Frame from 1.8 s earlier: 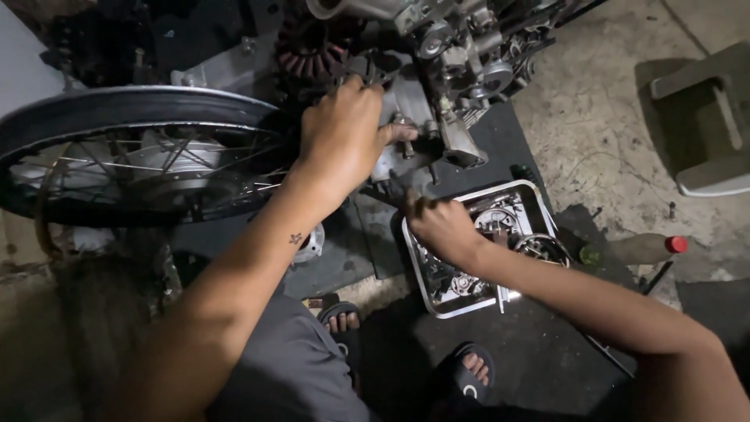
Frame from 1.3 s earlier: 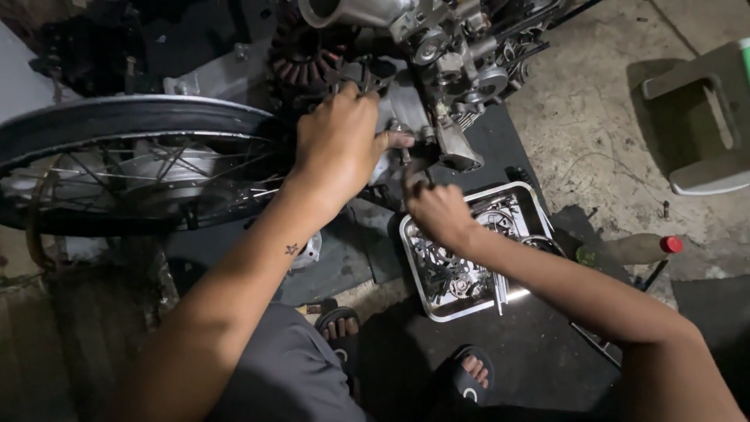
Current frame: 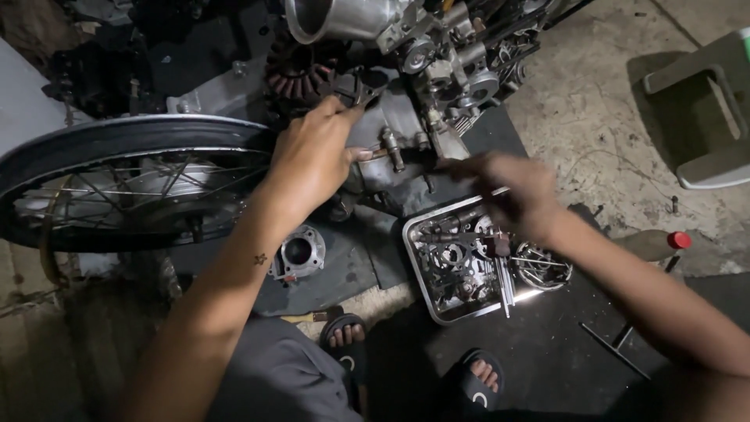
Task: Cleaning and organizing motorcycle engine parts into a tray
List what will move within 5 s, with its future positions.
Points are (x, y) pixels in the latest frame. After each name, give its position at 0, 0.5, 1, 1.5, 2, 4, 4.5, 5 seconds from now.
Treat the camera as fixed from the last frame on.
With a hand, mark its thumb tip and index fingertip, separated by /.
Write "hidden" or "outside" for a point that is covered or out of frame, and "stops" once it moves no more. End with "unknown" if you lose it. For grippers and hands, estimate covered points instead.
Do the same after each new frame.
slim metal file: (451, 171) (454, 169) (454, 165) (455, 162) (453, 161) hidden (506, 109) (456, 155)
left hand: (361, 152)/(358, 117) (365, 154)/(361, 118) (365, 153)/(361, 119) (362, 152)/(361, 119) (364, 152)/(362, 118) (359, 146)/(357, 122) (386, 129)/(382, 112) (395, 125)/(395, 104)
right hand: (463, 175)/(452, 169) (461, 177)/(454, 172) (460, 171)/(452, 166) (463, 159)/(455, 160) (461, 151)/(451, 149) unknown

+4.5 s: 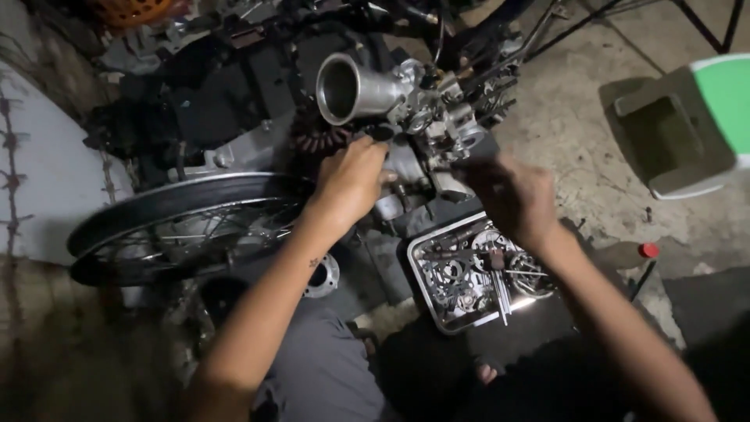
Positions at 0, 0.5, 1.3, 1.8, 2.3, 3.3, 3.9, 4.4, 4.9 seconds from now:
slim metal file: (475, 171) (442, 207) (472, 172) (455, 181) (457, 188) (452, 177) (451, 163) (416, 197) (367, 255)
left hand: (384, 184)/(380, 170) (391, 180)/(389, 162) (394, 185)/(390, 169) (388, 183)/(386, 174) (392, 183)/(387, 173) (396, 186)/(392, 173) (366, 201)/(362, 186) (332, 205)/(342, 200) (325, 199)/(341, 199)
right hand: (459, 173)/(458, 165) (439, 204)/(429, 200) (465, 173)/(461, 166) (451, 187)/(442, 182) (460, 191)/(452, 188) (446, 176)/(450, 177) (443, 163)/(437, 161) (408, 211)/(402, 199) (372, 269)/(357, 260)

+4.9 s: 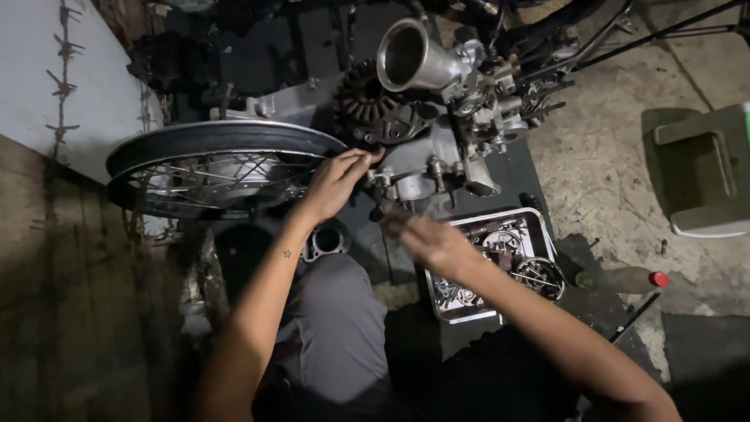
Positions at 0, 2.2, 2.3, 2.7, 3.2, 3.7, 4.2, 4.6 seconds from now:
slim metal file: (398, 220) hidden hidden (463, 209) (424, 198) (401, 197) (396, 199) (389, 197)
right hand: (400, 235)/(388, 223) (460, 248)/(460, 235) (454, 246)/(456, 236) (465, 212)/(464, 210) (423, 208)/(424, 199) (401, 211)/(402, 200) (397, 209)/(398, 197) (391, 215)/(389, 206)

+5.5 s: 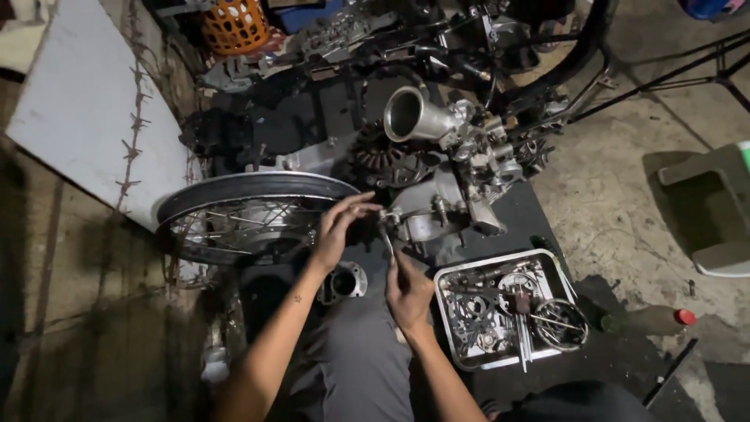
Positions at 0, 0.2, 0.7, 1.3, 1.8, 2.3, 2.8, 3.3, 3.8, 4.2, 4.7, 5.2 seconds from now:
slim metal file: (389, 246) (398, 257) (403, 259) (417, 254) (404, 260) (402, 257) (398, 258) (398, 261) (393, 257) (386, 221) (385, 219) (383, 213)
left hand: (357, 208)/(374, 196) (361, 214)/(376, 200) (370, 243)/(376, 238) (370, 235)/(365, 212) (355, 227)/(365, 221) (368, 233)/(375, 233) (390, 249)/(393, 252) (389, 249)/(394, 248) (389, 238)/(392, 239) (379, 231)/(383, 236) (387, 203)/(383, 207) (383, 187)/(381, 194)
right hand: (394, 264)/(394, 254) (401, 272)/(399, 262) (395, 259)/(393, 255) (420, 259)/(424, 262) (406, 267)/(411, 266) (407, 268)/(411, 270) (403, 272)/(405, 274) (396, 283)/(406, 272) (394, 272)/(396, 272) (391, 237)/(386, 243) (414, 240)/(407, 245) (410, 241)/(402, 245)

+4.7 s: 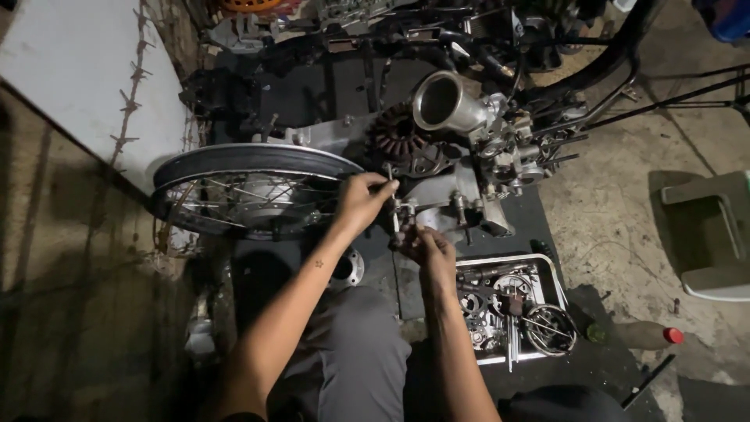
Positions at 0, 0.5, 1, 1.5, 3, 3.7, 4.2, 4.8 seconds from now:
slim metal file: (394, 202) (392, 195) (387, 195) (388, 192) (390, 227) (545, 235) (499, 230) (494, 223)
left hand: (398, 186)/(393, 190) (395, 169)/(392, 176) (395, 178)/(392, 189) (392, 170)/(390, 183) (390, 180)/(383, 182) (438, 199)/(434, 180) (428, 193)/(430, 184) (429, 194)/(429, 185)
right hand: (420, 227)/(412, 231) (416, 228)/(407, 230) (413, 230)/(404, 231) (413, 233)/(404, 234) (393, 244)/(388, 240) (520, 223)/(519, 226) (498, 215)/(486, 214) (490, 213)/(479, 212)

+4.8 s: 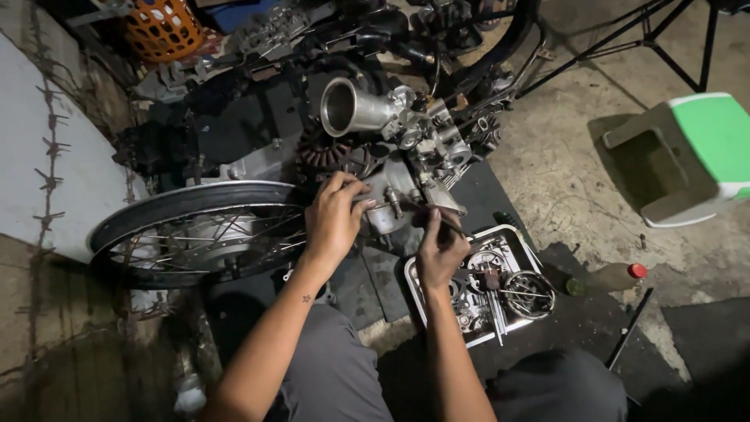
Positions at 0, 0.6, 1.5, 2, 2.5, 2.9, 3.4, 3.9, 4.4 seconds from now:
slim metal file: (436, 216) (436, 219) (439, 217) (434, 215) (439, 209) (431, 209) (432, 207) (457, 151) (434, 211)
right hand: (429, 208)/(419, 210) (429, 208)/(419, 209) (442, 206)/(424, 214) (436, 204)/(423, 218) (440, 198)/(425, 218) (432, 197)/(421, 222) (433, 198)/(425, 221) (443, 153)/(442, 153) (436, 222)/(425, 218)

